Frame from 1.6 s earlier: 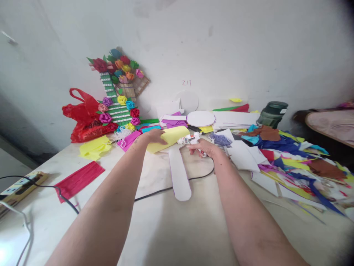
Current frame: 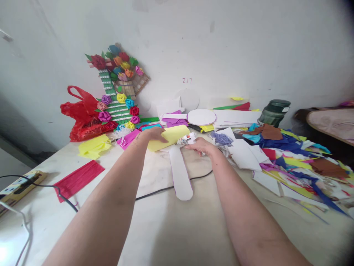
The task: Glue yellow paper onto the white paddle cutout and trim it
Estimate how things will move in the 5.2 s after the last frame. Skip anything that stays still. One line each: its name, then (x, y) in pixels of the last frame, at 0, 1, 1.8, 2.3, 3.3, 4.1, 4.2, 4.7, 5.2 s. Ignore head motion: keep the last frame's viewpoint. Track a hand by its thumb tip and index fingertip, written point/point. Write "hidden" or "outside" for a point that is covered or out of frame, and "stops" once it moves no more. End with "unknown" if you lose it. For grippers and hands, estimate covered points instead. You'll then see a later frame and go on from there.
white hot glue gun: (189, 139) (194, 136) (190, 138) (186, 139) (182, 141) (197, 128) (198, 127) (199, 123) (200, 121)
left hand: (168, 143)/(166, 134) (168, 142)/(166, 135) (168, 142)/(166, 133) (169, 141)/(166, 134) (169, 140)/(166, 133) (169, 142)/(168, 134) (169, 142)/(168, 134) (170, 146)/(172, 130) (174, 130)/(172, 138)
right hand: (185, 147)/(191, 148) (189, 143)/(194, 145) (186, 147)/(190, 146) (182, 147)/(187, 148) (177, 149)/(181, 148) (190, 134)/(193, 138) (191, 133)/(193, 137) (191, 128)/(191, 130) (193, 124)/(191, 128)

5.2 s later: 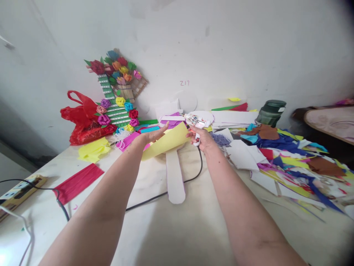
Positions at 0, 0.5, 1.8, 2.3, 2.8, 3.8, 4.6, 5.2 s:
yellow paper sheet: (168, 140) (173, 149) (173, 152) stops
white paddle cutout: (174, 171) (173, 186) stops
white hot glue gun: (197, 123) (201, 121) (195, 131) (194, 131) (193, 131) (195, 129) (195, 129) (191, 131)
left hand: (172, 132)/(171, 140) (171, 143)/(172, 139) (170, 145)/(166, 136) (172, 146)/(166, 135) (175, 146)/(167, 135) (181, 149)/(181, 142) (182, 151)/(182, 145) (184, 153)/(180, 146)
right hand: (191, 126)/(189, 130) (195, 125)/(194, 130) (189, 133)/(186, 138) (188, 134)/(185, 137) (186, 134)/(184, 138) (189, 131)/(186, 135) (189, 130)/(186, 133) (184, 133)/(182, 136)

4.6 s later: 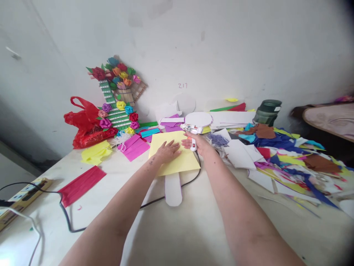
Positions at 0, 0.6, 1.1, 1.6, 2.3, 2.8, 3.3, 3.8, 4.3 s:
white hot glue gun: (193, 130) (190, 132) (187, 134) (187, 134) (188, 132) (188, 132) (187, 134) (189, 132) (191, 131)
left hand: (181, 152)/(181, 146) (183, 153)/(179, 147) (179, 155)/(172, 151) (159, 147)/(154, 140) (181, 151)/(181, 147) (179, 152)/(177, 148) (171, 155)/(169, 150) (176, 146)/(175, 142) (181, 151)/(180, 146)
right hand: (187, 131)/(185, 135) (183, 134)/(181, 137) (180, 138)/(181, 140) (179, 138)/(181, 139) (181, 135)/(182, 137) (180, 135)/(181, 137) (179, 137)/(181, 139) (182, 134)/(184, 137) (184, 131)/(185, 135)

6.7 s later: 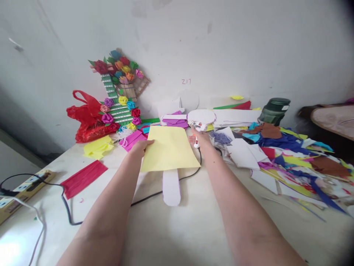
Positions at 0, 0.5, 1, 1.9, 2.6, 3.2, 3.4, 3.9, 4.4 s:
yellow paper sheet: (169, 149) (149, 132) (156, 137) (161, 138) (160, 139) (156, 140) (156, 140) (156, 136) (157, 137)
white paddle cutout: (171, 183) (181, 139) (186, 132) hidden hidden (175, 142) stops
white hot glue gun: (199, 127) (204, 127) (200, 128) (192, 131) (191, 130) (187, 130) (187, 130) (186, 132) (181, 137)
left hand: (155, 141)/(154, 141) (136, 140)/(131, 139) (158, 145)/(157, 138) (162, 153)/(161, 144) (161, 147)/(159, 150) (156, 145)/(155, 147) (154, 145)/(153, 148) (150, 142)/(148, 149) (150, 143)/(146, 149)

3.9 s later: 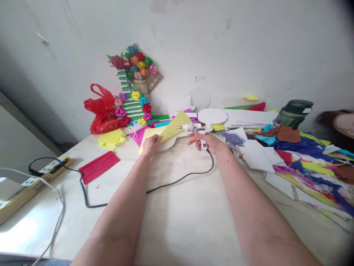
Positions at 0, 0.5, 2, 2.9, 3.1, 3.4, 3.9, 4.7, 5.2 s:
white hot glue gun: (199, 129) (193, 134) (179, 140) (174, 142) (174, 142) (175, 141) (180, 140) (186, 138) (183, 138)
right hand: (194, 134)/(188, 136) (188, 142)/(190, 145) (174, 147)/(180, 149) (170, 150)/(174, 150) (170, 150)/(175, 150) (173, 149)/(177, 150) (177, 148)/(183, 148) (182, 145)/(187, 146) (179, 145)/(182, 147)

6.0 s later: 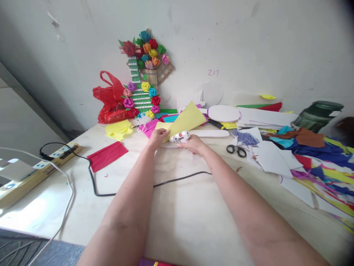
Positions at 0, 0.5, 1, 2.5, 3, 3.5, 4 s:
yellow paper sheet: (179, 124) (179, 124) (179, 124) (179, 126) (180, 134) stops
white hot glue gun: (182, 137) (181, 137) (186, 136) (206, 124) (205, 109) (205, 115) (206, 117)
left hand: (171, 131)/(168, 136) (171, 131)/(169, 136) (171, 131)/(169, 135) (173, 132)/(169, 137) (177, 135)/(176, 139) (184, 142)/(183, 136) (187, 143)/(185, 132)
right hand: (177, 145)/(181, 145) (176, 145)/(180, 144) (181, 144)/(186, 144) (198, 131)/(199, 134) (203, 113)/(200, 122) (201, 117)/(199, 124) (202, 118)/(200, 125)

